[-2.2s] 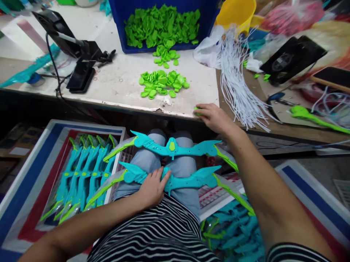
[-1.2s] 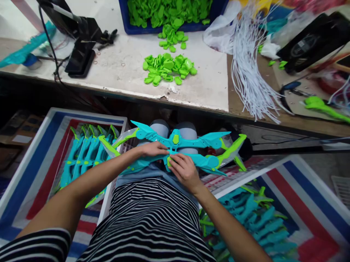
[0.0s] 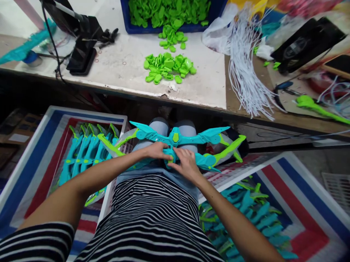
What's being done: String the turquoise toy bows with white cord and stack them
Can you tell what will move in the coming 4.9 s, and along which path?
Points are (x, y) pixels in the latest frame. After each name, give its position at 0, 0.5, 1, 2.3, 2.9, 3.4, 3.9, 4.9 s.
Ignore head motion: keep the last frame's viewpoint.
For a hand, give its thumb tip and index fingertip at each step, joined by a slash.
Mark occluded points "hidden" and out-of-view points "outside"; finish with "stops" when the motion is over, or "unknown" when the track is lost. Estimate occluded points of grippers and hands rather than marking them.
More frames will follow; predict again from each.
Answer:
turquoise toy bow with green tips: (171, 156) (174, 162) (168, 168) (168, 163) (167, 160) (165, 160) (165, 158) (162, 158)
small green plastic cap: hidden hidden (178, 77) (168, 162) (166, 162) (165, 160) (165, 158) (162, 157)
white cord: hidden hidden hidden hidden hidden hidden (262, 99) (256, 151)
white cord: hidden hidden hidden hidden hidden hidden (257, 97) (268, 135)
left hand: (173, 160)/(167, 155) (172, 167)/(171, 158) (166, 179)/(174, 158) (173, 149)/(166, 157) (169, 160)/(169, 158) (169, 155)/(168, 150) (169, 155)/(168, 151) (219, 191)/(219, 193)
right hand: (167, 163)/(170, 148) (171, 169)/(171, 157) (176, 80)/(177, 80) (168, 166)/(167, 163) (164, 163)/(168, 152) (265, 104)/(263, 105) (267, 107)/(271, 105) (255, 194)/(247, 193)

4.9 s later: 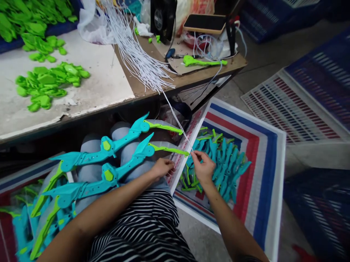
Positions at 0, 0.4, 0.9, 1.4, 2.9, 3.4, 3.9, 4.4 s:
turquoise toy bow with green tips: (107, 148) (107, 148) (107, 148) (107, 148) (106, 146) (109, 146) (111, 143) (116, 139)
white cord: (176, 118) (176, 122) (174, 129) (132, 189) (129, 182) stops
white cord: (168, 104) (170, 106) (171, 109) (171, 109) (163, 114) (118, 146) (81, 163) (35, 180)
left hand: (175, 165)/(175, 167) (178, 162)/(182, 159) (181, 159)/(182, 162) (63, 236)/(51, 252) (174, 139)/(173, 141) (10, 162)/(10, 174) (74, 173)/(87, 172) outside
right hand: (192, 151)/(191, 153) (191, 153)/(189, 153) (189, 153)/(188, 155) (189, 155)/(190, 157) (178, 136)/(179, 134) (177, 135)/(185, 123) (96, 156)/(84, 153) (90, 150)/(84, 147)

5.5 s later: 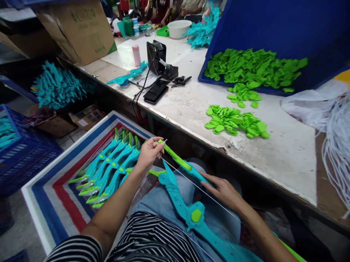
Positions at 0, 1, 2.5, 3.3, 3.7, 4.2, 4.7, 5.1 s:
turquoise toy bow with green tips: (196, 216) (196, 216) (196, 216) (196, 216) (196, 216) (196, 216) (199, 235) (201, 244)
turquoise toy bow with green tips: (230, 202) (227, 205) (225, 203) (221, 200) (222, 201) (216, 198) stops
white cord: (200, 245) (200, 245) hidden hidden hidden hidden (167, 242) (175, 247)
white cord: (213, 199) (165, 135) (215, 235) (231, 242) (223, 244) (182, 227) stops
left hand: (167, 142)/(163, 140) (167, 145)/(170, 148) (163, 142)/(163, 145) (162, 152)/(165, 152) (161, 158)/(162, 156) (142, 198)/(144, 194) (141, 196)/(137, 212) (150, 209)/(156, 203)

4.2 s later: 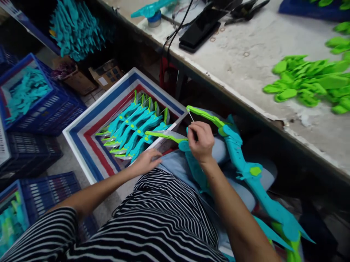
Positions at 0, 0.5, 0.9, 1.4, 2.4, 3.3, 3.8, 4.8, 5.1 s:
turquoise toy bow with green tips: (219, 195) (213, 197) (216, 205) (214, 206) (208, 208) (210, 201) (213, 205) (209, 211) (210, 215)
white cord: hidden (185, 195) (193, 200) (178, 181) (181, 182) (198, 200) (203, 199) (191, 195) (185, 197)
white cord: (230, 188) (218, 174) stops
left hand: (163, 157)/(164, 154) (166, 154)/(160, 167) (177, 166)/(180, 163) (169, 127)/(169, 131) (175, 123)/(173, 120) (174, 113)/(176, 114) (180, 119)/(178, 121) (175, 128)/(178, 133) (172, 132)/(174, 138)
right hand: (189, 129)/(185, 127) (167, 141)/(163, 131) (173, 146)/(170, 133) (177, 147)/(175, 136) (175, 119)/(174, 121) (173, 126)/(170, 127) (180, 118)/(175, 115) (180, 126)/(175, 128) (177, 132)/(172, 131)

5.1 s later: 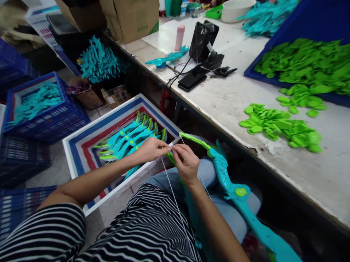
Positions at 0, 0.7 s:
turquoise toy bow with green tips: (239, 194) (245, 207)
white cord: (178, 206) (181, 214)
left hand: (170, 149)/(171, 154) (152, 156)/(155, 154)
right hand: (174, 149)/(170, 148) (216, 176)/(222, 170)

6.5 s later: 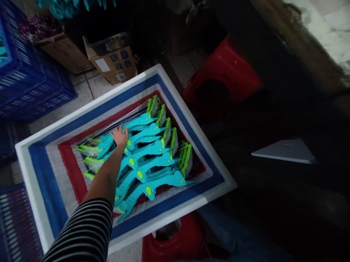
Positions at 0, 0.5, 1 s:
left hand: (126, 128)/(121, 125) (128, 137)/(120, 129) (131, 145)/(122, 140)

